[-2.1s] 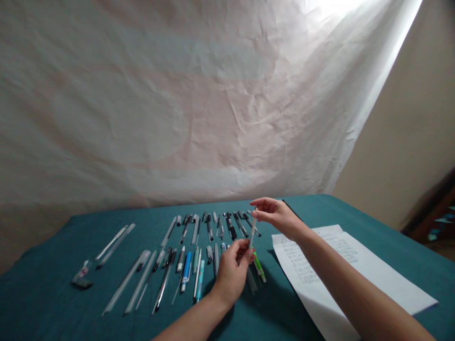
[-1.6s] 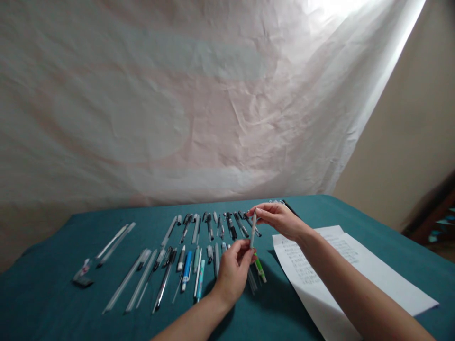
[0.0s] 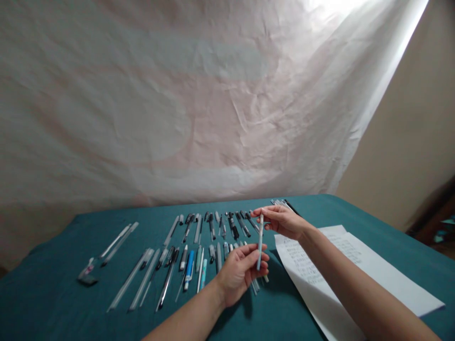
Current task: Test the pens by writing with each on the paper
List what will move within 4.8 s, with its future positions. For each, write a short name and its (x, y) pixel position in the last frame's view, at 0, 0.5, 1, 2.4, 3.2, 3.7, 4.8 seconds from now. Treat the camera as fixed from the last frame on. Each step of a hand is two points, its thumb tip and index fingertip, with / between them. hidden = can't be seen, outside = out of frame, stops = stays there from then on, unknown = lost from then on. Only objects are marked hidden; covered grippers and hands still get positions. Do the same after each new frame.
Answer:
pale blue pen: (260, 242) (260, 243) (257, 241) (257, 240) (345, 239) (405, 244) (407, 249)
left hand: (262, 252)/(265, 248) (262, 253)/(261, 249) (260, 251)/(260, 248) (258, 249)/(258, 245) (333, 302)/(337, 286) (324, 320)/(331, 298) (325, 320)/(332, 299)
right hand: (263, 212)/(255, 214) (259, 212)/(264, 219) (261, 211)/(254, 212) (257, 212)/(255, 217) (334, 236)/(323, 232) (377, 244)/(379, 250) (383, 253)/(386, 257)

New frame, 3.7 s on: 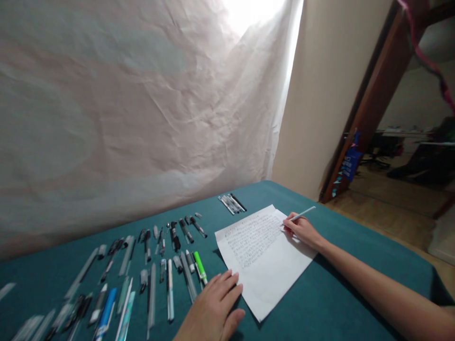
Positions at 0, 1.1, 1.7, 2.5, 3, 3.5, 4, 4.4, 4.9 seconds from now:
pale blue pen: (299, 216) (301, 219) (303, 220) (301, 219) (302, 220) (308, 216) (236, 232) (190, 225) (190, 250)
clear pen cap: (198, 215) (198, 215) (198, 215) (198, 215) (198, 215) (198, 215) (198, 215) (198, 217) (195, 229)
left hand: (238, 315)/(246, 289) (238, 315)/(247, 289) (238, 316)/(245, 290) (239, 316)/(246, 289) (239, 315)/(245, 290) (237, 317)/(245, 292) (225, 335)/(231, 304) (220, 324)/(228, 301) (171, 274)/(175, 265)
right hand: (285, 221)/(287, 226) (290, 227)/(291, 229) (290, 225)/(292, 228) (290, 226)/(292, 229) (291, 226)/(293, 229) (293, 222)/(295, 226) (225, 227)/(222, 227) (191, 221)/(188, 218) (184, 241)/(182, 235)

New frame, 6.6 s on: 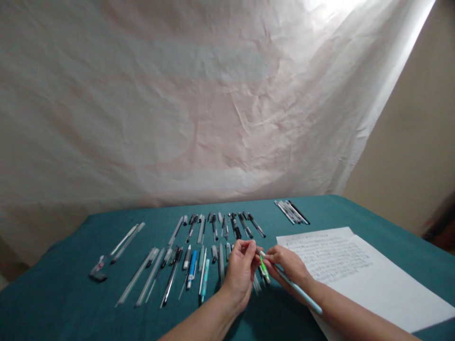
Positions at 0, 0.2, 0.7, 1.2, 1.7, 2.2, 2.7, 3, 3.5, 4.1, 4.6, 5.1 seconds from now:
pale blue pen: (293, 285) (293, 285) (266, 250) (293, 212) (306, 212) (301, 213) stops
clear pen with black grip: (257, 226) (257, 226) (257, 226) (257, 226) (257, 226) (257, 226) (257, 222) (262, 227) (256, 238) (262, 240) stops
clear pen cap: (257, 250) (259, 250) (245, 241) hidden hidden hidden hidden hidden hidden hidden hidden hidden
thin pen refill: hidden hidden hidden hidden hidden hidden hidden hidden hidden (282, 200) (281, 201) (268, 209)
left hand: (254, 243)/(253, 246) (255, 243)/(254, 245) (240, 233)/(239, 235) (250, 242)/(247, 237) (252, 246)/(251, 241) (252, 247)/(251, 242) (250, 248)/(249, 242) (248, 247)/(247, 240) (258, 252)/(254, 239) unknown
right hand: (267, 262)/(267, 263) (266, 261)/(267, 264) (270, 249)/(273, 261) (298, 217)/(299, 222) (305, 213)/(307, 217) (275, 212)/(276, 214) (256, 225)/(257, 222) (256, 227)/(258, 230) (253, 235)/(254, 235) (284, 196)/(285, 198) (284, 197)/(284, 198) (269, 216)/(269, 217)

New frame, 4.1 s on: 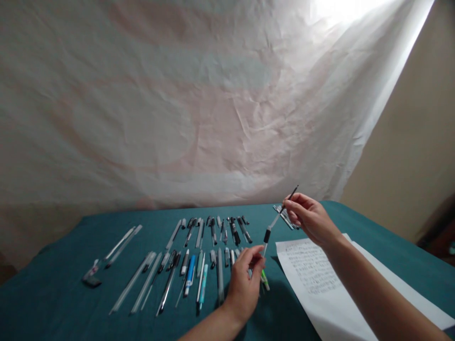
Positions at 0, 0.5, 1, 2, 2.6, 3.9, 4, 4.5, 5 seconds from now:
clear pen with black grip: (260, 246) (266, 247) (263, 246) (248, 238) (259, 245) stops
thin pen refill: (284, 207) (282, 207) (270, 214) hidden hidden hidden hidden hidden hidden
right hand: (287, 202)/(287, 204) (287, 203)/(286, 204) (271, 222)/(271, 223) (255, 225)/(253, 228) (269, 215)/(263, 213) (263, 224)/(258, 225) (262, 224)/(260, 225) (263, 222)/(256, 223) (263, 221)/(254, 222)

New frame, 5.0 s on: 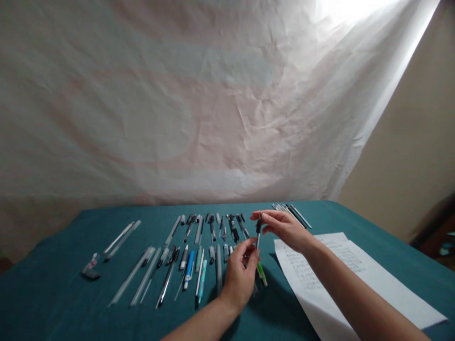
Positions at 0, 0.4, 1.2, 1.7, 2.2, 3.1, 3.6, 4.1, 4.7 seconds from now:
clear pen with black grip: (257, 239) (257, 239) (305, 261) (398, 262) (411, 260) (416, 263) (413, 261) (416, 262) (417, 264)
left hand: (258, 252)/(259, 241) (259, 251)/(259, 242) (298, 286)/(304, 270) outside/(336, 322) outside/(334, 322) outside/(340, 326) outside/(339, 325) stops
right hand: (264, 217)/(255, 218) (262, 218)/(253, 220) (293, 248)/(284, 240) (370, 254)/(366, 254) (382, 254)/(385, 263) (388, 259)/(392, 265) stops

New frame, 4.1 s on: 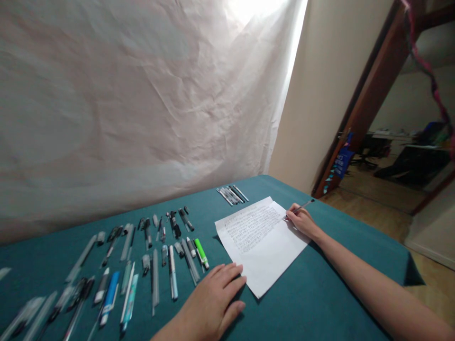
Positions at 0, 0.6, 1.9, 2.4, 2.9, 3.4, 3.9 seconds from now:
clear pen with black grip: (301, 208) (301, 209) (231, 217) (183, 215) (182, 227) (178, 258) (200, 267)
black pen cap: (186, 210) (186, 210) (186, 210) (182, 212) (186, 222) (183, 242) (175, 241)
left hand: (244, 307)/(252, 282) (243, 307)/(252, 281) (225, 305)/(233, 281) (211, 281)/(215, 267) (179, 249)/(188, 252) (170, 242)/(171, 237) (159, 242)/(159, 239)
right hand: (289, 213)/(290, 216) (289, 213)/(290, 216) (215, 215)/(210, 211) (183, 215)/(174, 209) (175, 225)/(179, 214) (176, 250)/(172, 241) (178, 264)/(173, 265)

